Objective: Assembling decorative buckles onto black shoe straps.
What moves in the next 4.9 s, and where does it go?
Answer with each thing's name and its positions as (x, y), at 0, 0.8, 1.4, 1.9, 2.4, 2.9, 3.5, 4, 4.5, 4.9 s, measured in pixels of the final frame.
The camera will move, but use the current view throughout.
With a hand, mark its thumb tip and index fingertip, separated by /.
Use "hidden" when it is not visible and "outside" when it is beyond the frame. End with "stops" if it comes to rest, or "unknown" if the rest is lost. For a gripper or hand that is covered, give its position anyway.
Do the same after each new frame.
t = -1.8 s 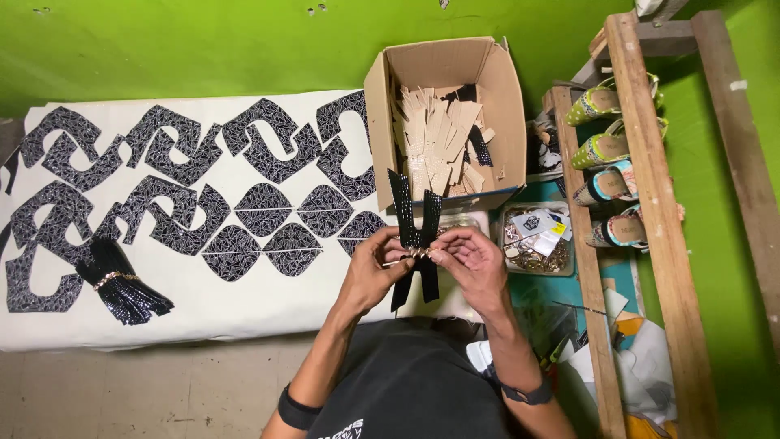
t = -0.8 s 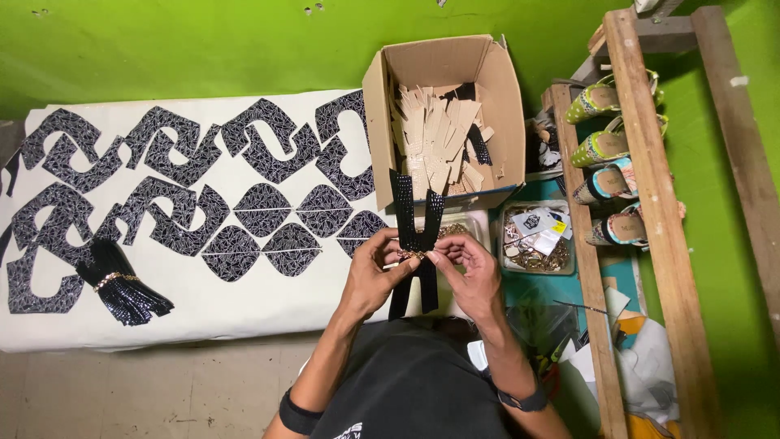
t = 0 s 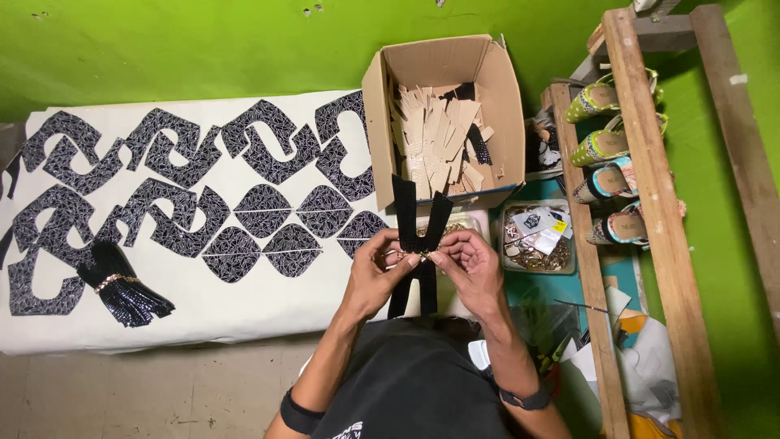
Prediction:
black shoe strap with gold buckle: (418, 251) (419, 256) (412, 247) (372, 260) (371, 272) (394, 257) (323, 295) (202, 364) (110, 400) (122, 329)
left hand: (417, 260)/(413, 242) (415, 263)/(413, 255) (411, 256)/(399, 234) (365, 266)/(357, 243) (375, 280)/(378, 267) (391, 269)/(389, 248) (314, 307)/(308, 300) (186, 384)/(188, 372) (96, 415)/(98, 406) (114, 338)/(108, 328)
right hand: (435, 257)/(442, 242) (431, 261)/(432, 258) (423, 254)/(424, 238) (377, 270)/(372, 245) (369, 273)/(366, 237) (409, 264)/(412, 254) (330, 300)/(328, 287) (215, 361)/(212, 352) (112, 400)/(112, 394) (120, 328)/(121, 324)

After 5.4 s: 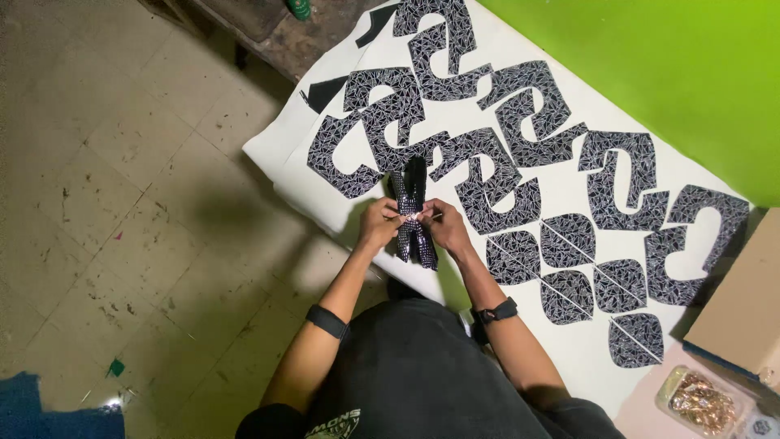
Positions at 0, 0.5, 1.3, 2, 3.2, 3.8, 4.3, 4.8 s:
black shoe strap with gold buckle: (412, 216) (410, 209) (399, 229) stops
left hand: (404, 218)/(400, 209) (402, 213)/(393, 202) (363, 244)/(363, 242) (448, 408)/(450, 405) outside outside outside outside
right hand: (420, 217)/(422, 212) (418, 210)/(428, 200) (424, 262)/(429, 257) outside outside outside (738, 355)/(741, 357) outside

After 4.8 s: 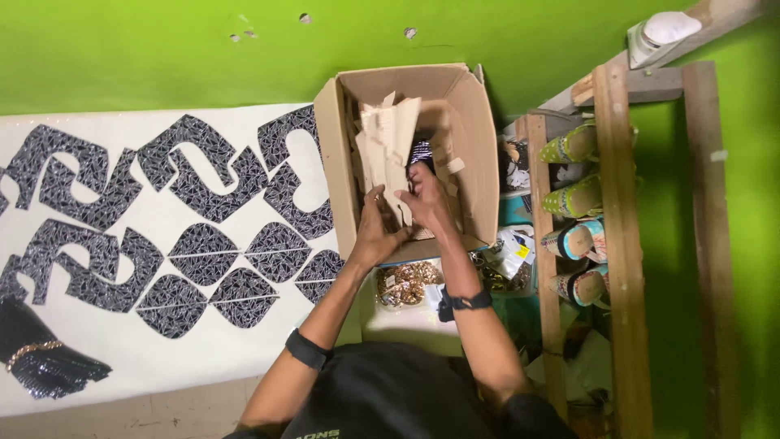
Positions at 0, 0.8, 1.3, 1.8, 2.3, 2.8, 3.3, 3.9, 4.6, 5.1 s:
glossy black shoe strap: (420, 154) (450, 180) (414, 211) (410, 241) (403, 266) (364, 309) (356, 330) (342, 337) (354, 344) (364, 353)
gold chain buckle: hidden hidden hidden hidden hidden hidden hidden hidden (418, 327) (366, 359)
glossy black shoe strap: hidden (477, 173) (418, 209) stops
bunch of beige straps: (388, 149) (387, 158) (392, 171) stops
left hand: (412, 229)/(380, 186) (400, 214)/(405, 197) (409, 209)/(395, 191) (398, 229)/(398, 221) (398, 285)/(402, 262) (362, 317)/(365, 305) (353, 340)/(357, 329) (340, 347)/(341, 338) (349, 356)/(354, 341) (355, 369)/(359, 348)
right hand: (398, 193)/(411, 176) (454, 220)/(461, 206) (425, 245)/(435, 245) (407, 273)/(415, 263) (417, 282)/(420, 265) (440, 309)/(437, 300) (429, 307)/(429, 294) (428, 304)/(431, 295) (416, 329)/(420, 319) (381, 365)/(386, 346)

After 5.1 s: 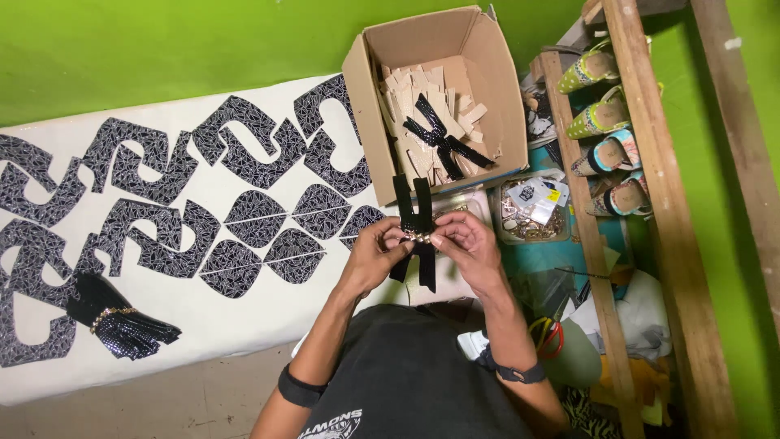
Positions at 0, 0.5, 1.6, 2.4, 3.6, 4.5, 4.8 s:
glossy black shoe strap: (417, 232) (417, 235) (421, 240) (386, 242) (256, 338) (136, 314) (126, 312)
gold chain buckle: (419, 238) (417, 241) (417, 245) (381, 247) (254, 344) (134, 317) (124, 315)
left hand: (410, 247)/(412, 229) (416, 253)/(418, 235) (416, 250)/(417, 237) (363, 248)/(368, 239) (197, 404)/(192, 393) (80, 353)/(71, 351) (65, 349)/(56, 347)
right hand: (434, 241)/(437, 224) (433, 242)/(443, 224) (427, 249)/(432, 228) (384, 248)/(386, 225) (213, 385)/(210, 376) (76, 349)/(73, 345) (62, 342)/(61, 333)

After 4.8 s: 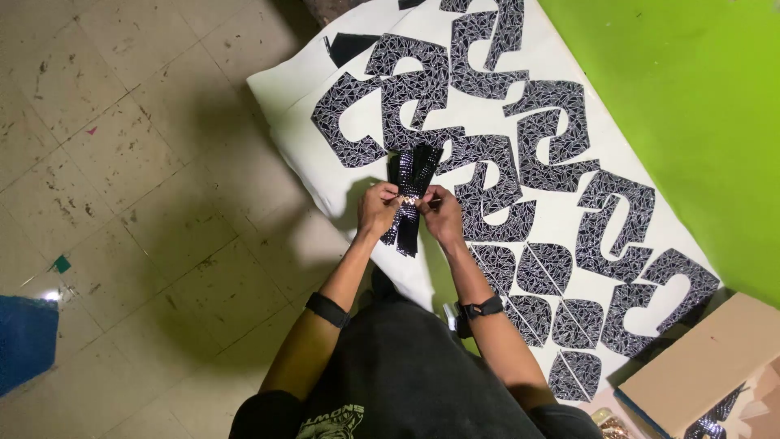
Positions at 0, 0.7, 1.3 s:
left hand: (400, 200)/(396, 190) (414, 232)/(413, 226) (531, 407)/(529, 400)
right hand: (416, 203)/(422, 195) (464, 238)/(468, 231) (575, 428)/(578, 421)

